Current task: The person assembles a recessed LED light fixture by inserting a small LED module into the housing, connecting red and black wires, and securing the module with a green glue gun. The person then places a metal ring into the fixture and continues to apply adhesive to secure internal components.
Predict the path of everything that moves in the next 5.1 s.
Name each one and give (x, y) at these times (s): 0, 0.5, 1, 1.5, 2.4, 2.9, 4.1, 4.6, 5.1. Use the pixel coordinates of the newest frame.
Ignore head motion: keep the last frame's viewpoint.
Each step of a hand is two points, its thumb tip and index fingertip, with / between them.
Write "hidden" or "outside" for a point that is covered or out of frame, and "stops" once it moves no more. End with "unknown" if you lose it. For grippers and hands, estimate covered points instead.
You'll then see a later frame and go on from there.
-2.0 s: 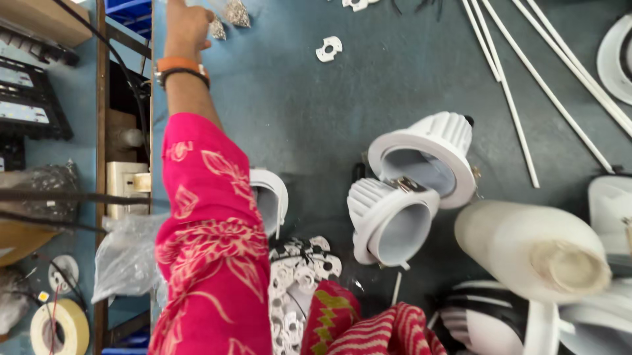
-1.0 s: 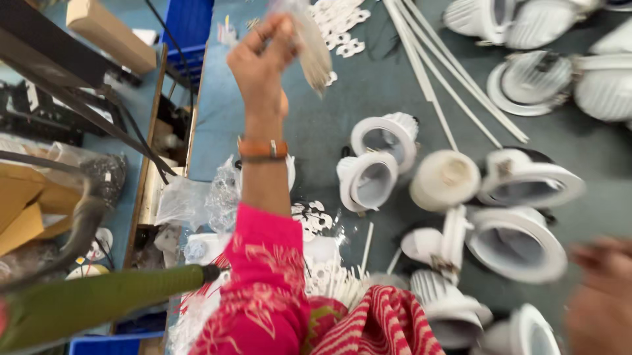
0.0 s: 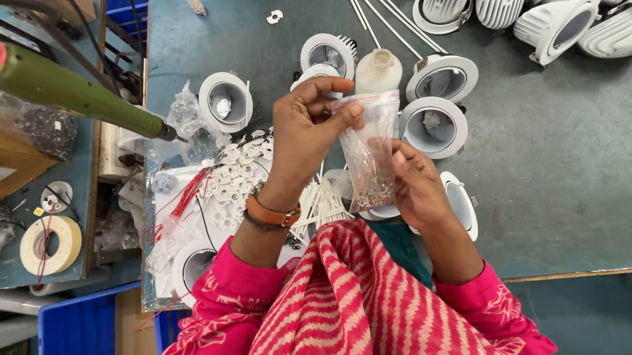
clear zip bag of small screws: (369, 153) (355, 162) (356, 162) (340, 180) (309, 175) (350, 171) (323, 194) (319, 192) (311, 185)
left hand: (357, 110)/(351, 89) (340, 141)/(344, 138) (356, 169)/(333, 174) (330, 175)/(329, 184) (271, 167)/(304, 161) (292, 161)/(317, 155) (301, 198)/(305, 194) (295, 194)/(301, 190) (278, 191)/(289, 181)
right hand: (398, 155)/(374, 146) (364, 160)/(357, 155) (368, 157)/(362, 145) (342, 175)/(346, 160) (323, 170)/(313, 154) (386, 167)/(381, 159) (357, 167)/(344, 166) (354, 164)/(340, 163) (359, 158)/(343, 160)

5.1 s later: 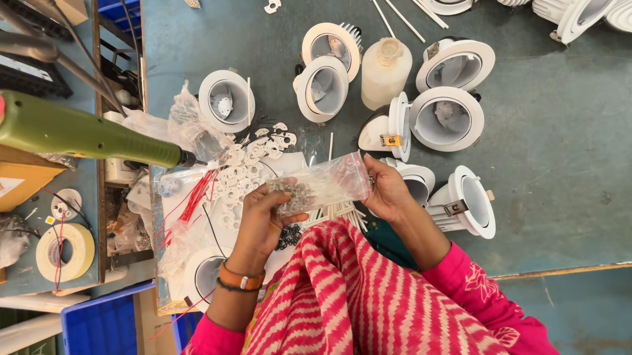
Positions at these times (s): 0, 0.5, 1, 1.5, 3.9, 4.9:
clear zip bag of small screws: (318, 186) (294, 190) (334, 203) (314, 126) hidden hidden
handful of small silver screws: (371, 181) (358, 186) (362, 172) hidden hidden hidden
left hand: (285, 195)/(295, 184) (279, 191)/(296, 186) (334, 191)/(348, 195) (305, 129)/(306, 117) unknown
right hand: (366, 156)/(350, 159) (362, 162)/(348, 173) (343, 186)/(329, 171) (331, 113)/(320, 117) (371, 210)/(390, 224) (294, 201)/(309, 215)

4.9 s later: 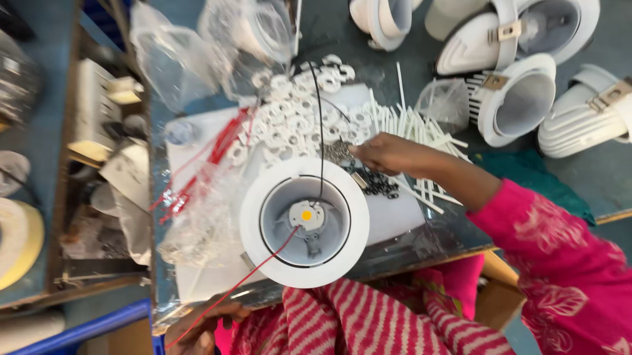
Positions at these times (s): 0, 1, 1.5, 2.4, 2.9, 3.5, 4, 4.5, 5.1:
left hand: (207, 337)/(226, 302) (214, 345)/(222, 313) outside/(68, 345) (367, 288)/(315, 227) (368, 287)/(311, 230) (366, 295)/(310, 232) (378, 288)/(316, 231) (379, 291)/(319, 249) (371, 286)/(320, 248)
right hand: (355, 150)/(375, 170) (378, 205)/(369, 195) (395, 192)/(390, 189) (429, 163)/(417, 162) (431, 168)/(417, 160) (375, 173)/(365, 166) (334, 211)/(348, 206) (343, 210)/(341, 209) (344, 208)/(340, 208)

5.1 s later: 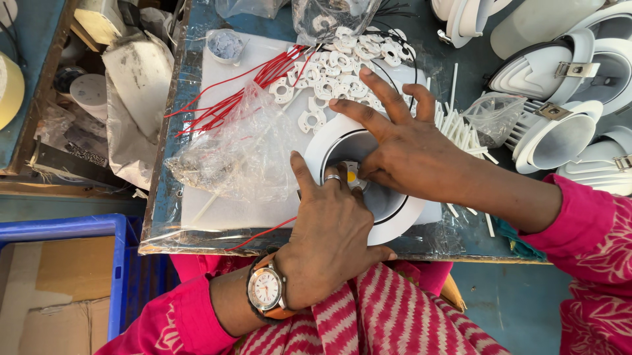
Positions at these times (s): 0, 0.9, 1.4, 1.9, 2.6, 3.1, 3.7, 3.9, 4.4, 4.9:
green electric screwdriver: hidden outside (553, 98) (531, 133) (523, 151) (528, 166) (559, 149) (578, 149) (628, 114) (608, 87)
left hand: (386, 261)/(342, 213) (351, 229)/(337, 208) (358, 228)/(346, 216) (359, 234)/(344, 220) (361, 239)/(345, 225) (357, 235)/(344, 221) (359, 251)/(343, 190) (359, 259)/(343, 192) (362, 129)/(365, 125) (380, 139)/(383, 138)
right hand: (376, 182)/(373, 181) outside outside/(581, 59) outside/(523, 112) (547, 224)/(443, 138) (547, 237)/(506, 102) outside/(590, 107) outside/(579, 115) outside/(585, 76) (617, 132)/(557, 57)

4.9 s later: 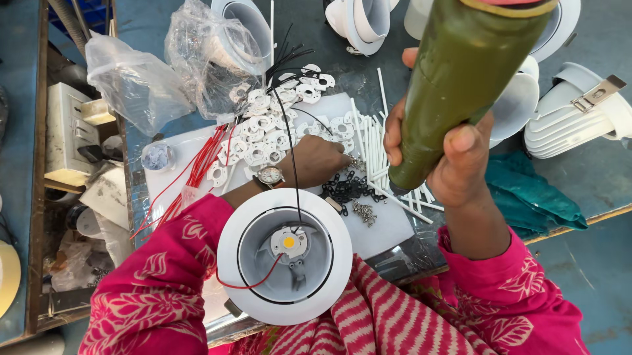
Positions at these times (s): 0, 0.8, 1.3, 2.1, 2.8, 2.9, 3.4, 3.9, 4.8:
green electric screwdriver: (456, 84) (463, 172) (359, 202) (316, 159) (317, 192) (325, 201) (323, 210) (344, 227) (389, 137)
left hand: (338, 166)/(343, 163) (232, 157)/(223, 153) (288, 261)/(272, 260) (278, 249)/(283, 242) (262, 239)/(246, 203) (267, 234)/(251, 201) (267, 235)/(256, 203) (266, 236)/(262, 207) (278, 222)/(271, 229)
right hand: (466, 140)/(414, 61) (564, 155)/(494, 112) (493, 250)/(385, 182) (381, 207)/(299, 105) (360, 251)/(263, 164) (384, 256)/(275, 171) (341, 270)/(269, 175) (355, 296)/(273, 195) (517, 156)/(373, 144)

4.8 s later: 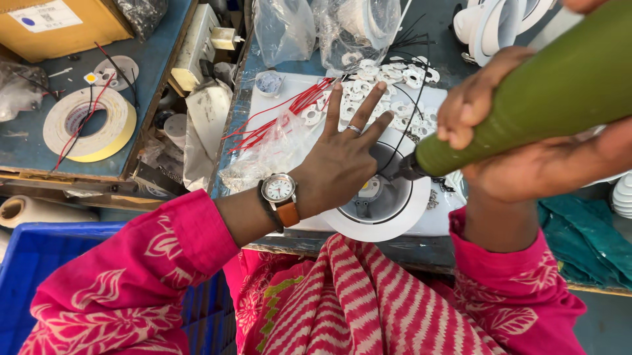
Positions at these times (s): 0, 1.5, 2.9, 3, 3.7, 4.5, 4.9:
green electric screwdriver: (528, 99) (611, 87) outside outside (502, 116) (482, 90) (454, 93)
left hand: (354, 171)/(346, 175) (336, 154)/(339, 148) (417, 197)/(416, 194) (419, 197)/(415, 191) (352, 197)/(342, 186) (351, 193)/(352, 187) (343, 185)/(351, 178)
right hand: outside/(510, 101) (622, 140)/(561, 89) outside/(577, 85) outside/(584, 84) (630, 168)/(509, 111) (536, 148)/(459, 44) (451, 146)/(404, 69)

